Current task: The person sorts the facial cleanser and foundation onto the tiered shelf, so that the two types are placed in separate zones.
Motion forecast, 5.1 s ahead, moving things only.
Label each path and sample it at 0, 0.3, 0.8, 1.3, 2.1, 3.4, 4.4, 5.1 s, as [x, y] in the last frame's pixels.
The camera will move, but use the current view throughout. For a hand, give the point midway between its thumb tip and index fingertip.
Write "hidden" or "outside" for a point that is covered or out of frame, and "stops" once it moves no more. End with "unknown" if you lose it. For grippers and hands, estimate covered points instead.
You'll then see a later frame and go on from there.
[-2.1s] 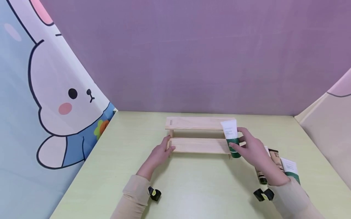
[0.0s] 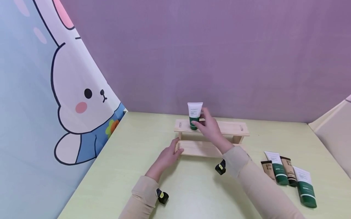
white and green facial cleanser tube: [277, 167] [277, 167] [277, 167] [277, 167] [275, 165] [275, 164] [270, 156] [264, 148]
right hand: [194, 116] [199, 118] [227, 134] [258, 148] [277, 168] [275, 169] [273, 160] [264, 151]

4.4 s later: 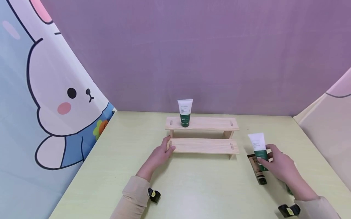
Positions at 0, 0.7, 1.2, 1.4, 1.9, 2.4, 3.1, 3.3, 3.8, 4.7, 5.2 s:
white and green facial cleanser tube: [259, 150] [253, 142] [249, 138] [246, 135] [237, 128] [228, 121] [213, 113] [209, 112] [203, 113] stops
right hand: [262, 154] [253, 145] [248, 139] [245, 137] [236, 130] [226, 125] [212, 116] [208, 115] [203, 116] [234, 136] [267, 152]

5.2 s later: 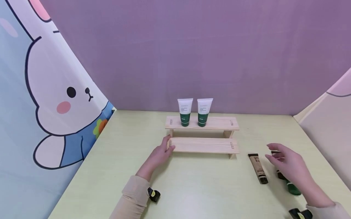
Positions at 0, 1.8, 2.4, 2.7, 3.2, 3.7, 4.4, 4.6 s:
white and green facial cleanser tube: [293, 187] [292, 172] [289, 163] [283, 159] [274, 152] [263, 146] [247, 131] [241, 126]
right hand: [266, 151] [294, 170] [290, 160] [284, 156] [275, 150] [264, 143] [248, 129] [242, 125]

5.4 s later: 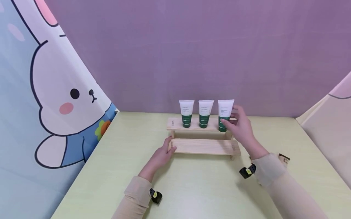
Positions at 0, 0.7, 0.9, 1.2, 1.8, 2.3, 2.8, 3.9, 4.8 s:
beige foundation tube with black cap: [260, 171] [260, 171] [260, 171] [260, 171] [260, 171] [260, 171] [260, 170] [252, 160] [239, 151]
right hand: [225, 113] [226, 115] [232, 119] [241, 132] [255, 156] [260, 159] [259, 165] [250, 157] [238, 148]

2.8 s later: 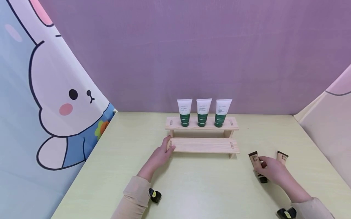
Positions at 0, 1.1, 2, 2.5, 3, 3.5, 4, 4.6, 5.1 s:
beige foundation tube with black cap: [258, 167] [250, 158] [237, 149] [230, 146] [221, 141] [208, 138] [196, 137] stops
right hand: [257, 162] [249, 155] [236, 146] [229, 145] [219, 140] [206, 136] [194, 135] [192, 136] [216, 144]

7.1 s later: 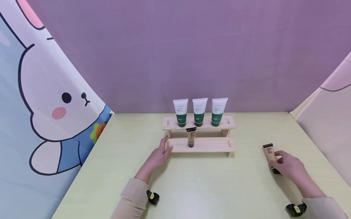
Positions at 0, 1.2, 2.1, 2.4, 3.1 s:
beige foundation tube with black cap: [271, 158] [253, 147] [237, 142] [232, 140] [223, 141]
right hand: [273, 158] [253, 147] [237, 141] [234, 140] [224, 139]

